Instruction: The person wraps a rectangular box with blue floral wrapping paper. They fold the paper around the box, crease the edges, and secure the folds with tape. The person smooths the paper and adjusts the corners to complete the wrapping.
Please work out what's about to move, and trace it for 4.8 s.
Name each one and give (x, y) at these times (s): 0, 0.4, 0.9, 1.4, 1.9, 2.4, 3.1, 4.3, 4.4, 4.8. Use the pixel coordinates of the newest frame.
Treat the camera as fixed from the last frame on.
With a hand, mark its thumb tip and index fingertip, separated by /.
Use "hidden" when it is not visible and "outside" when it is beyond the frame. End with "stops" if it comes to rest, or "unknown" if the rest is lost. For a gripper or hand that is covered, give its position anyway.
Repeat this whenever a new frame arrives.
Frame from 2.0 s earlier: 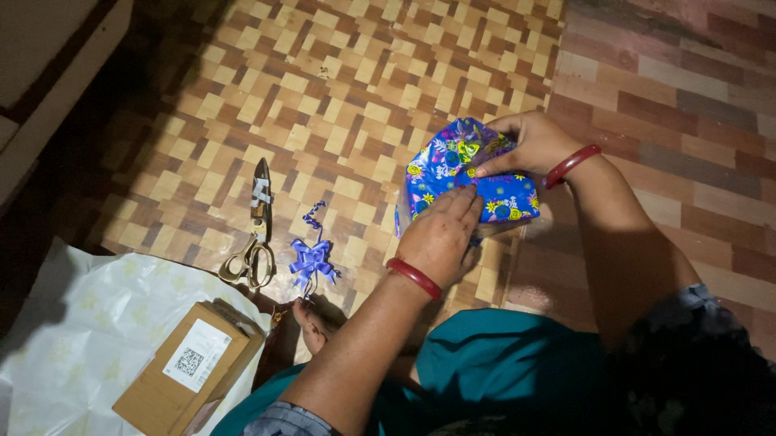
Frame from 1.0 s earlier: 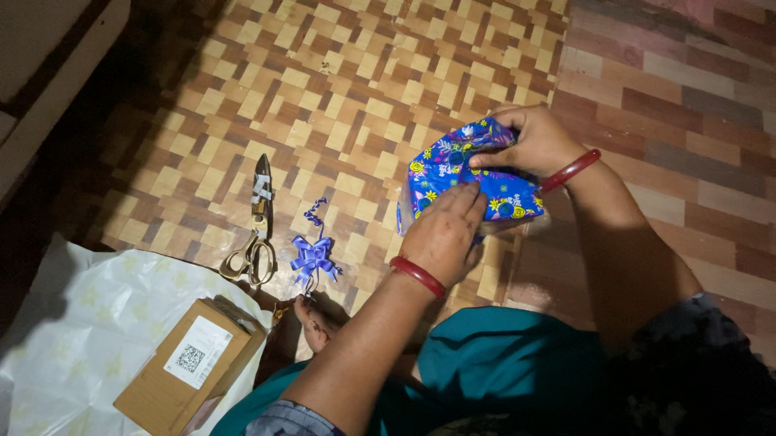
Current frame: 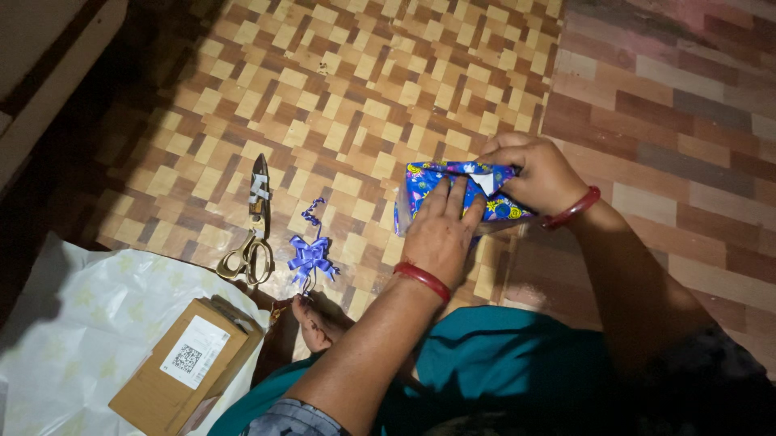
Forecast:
left hand: (467, 226)/(479, 193) (463, 229)/(475, 194) (443, 204)/(446, 155) (456, 226)/(460, 180) (453, 224)/(456, 182) (454, 222)/(455, 183) (454, 222)/(456, 192) (443, 192)/(450, 169) (438, 187)/(431, 171) (473, 234)/(465, 220)
right hand: (496, 181)/(476, 166) (494, 190)/(475, 178) (502, 201)/(476, 180) (501, 197)/(481, 183) (476, 218)/(486, 192) (521, 180)/(521, 160) (502, 190)/(495, 170) (490, 210)/(483, 193) stops

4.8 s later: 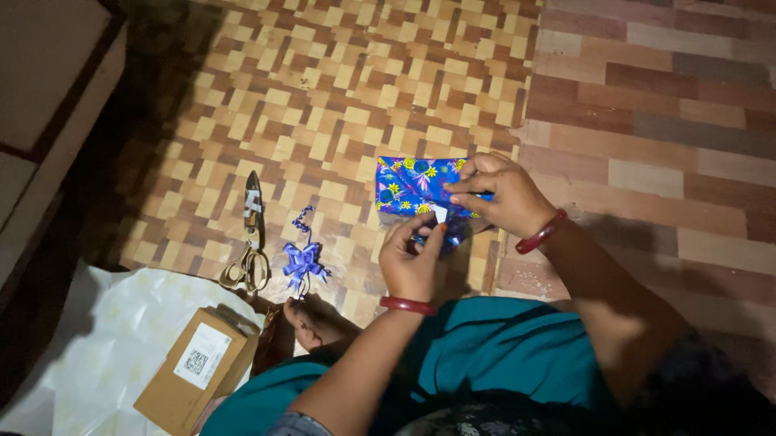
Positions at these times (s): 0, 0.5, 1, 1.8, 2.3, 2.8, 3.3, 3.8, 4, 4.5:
left hand: (442, 229)/(433, 216) (443, 227)/(439, 220) (442, 228)/(440, 222) (443, 223)/(443, 222) (440, 234)/(436, 235) (396, 214)/(419, 183) (389, 220)/(409, 184) (390, 217)/(349, 157) (399, 223)/(348, 156) (424, 226)/(358, 161)
right hand: (456, 205)/(449, 188) (455, 204)/(447, 187) (453, 205)/(444, 187) (452, 203)/(444, 186) (441, 203)/(448, 186) (441, 212)/(452, 186) (445, 225)/(447, 187) (450, 228)/(446, 189) (450, 229)/(444, 190) (457, 213)/(446, 184)

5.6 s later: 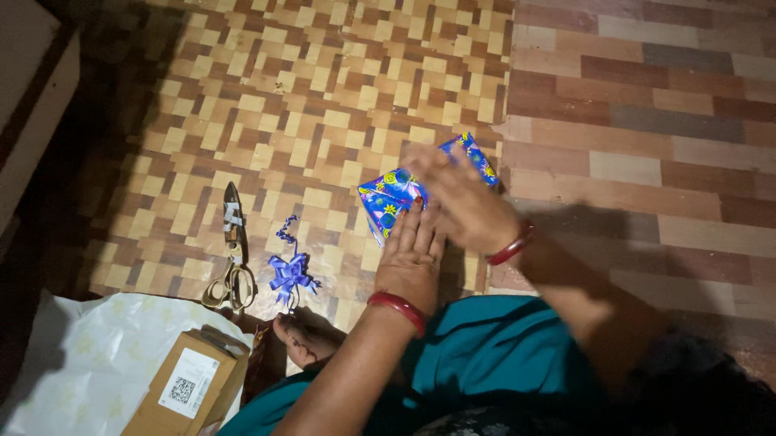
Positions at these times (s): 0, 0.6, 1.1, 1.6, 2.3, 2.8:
left hand: (433, 264)/(439, 229) (436, 266)/(444, 212) (434, 262)/(444, 209) (396, 207)/(360, 170) (396, 206)/(357, 169) (432, 229)/(419, 187)
right hand: (428, 205)/(414, 160) (433, 205)/(432, 154) (479, 156)/(472, 131) (454, 177)/(444, 153) (460, 176)/(445, 159) (458, 173)/(444, 162)

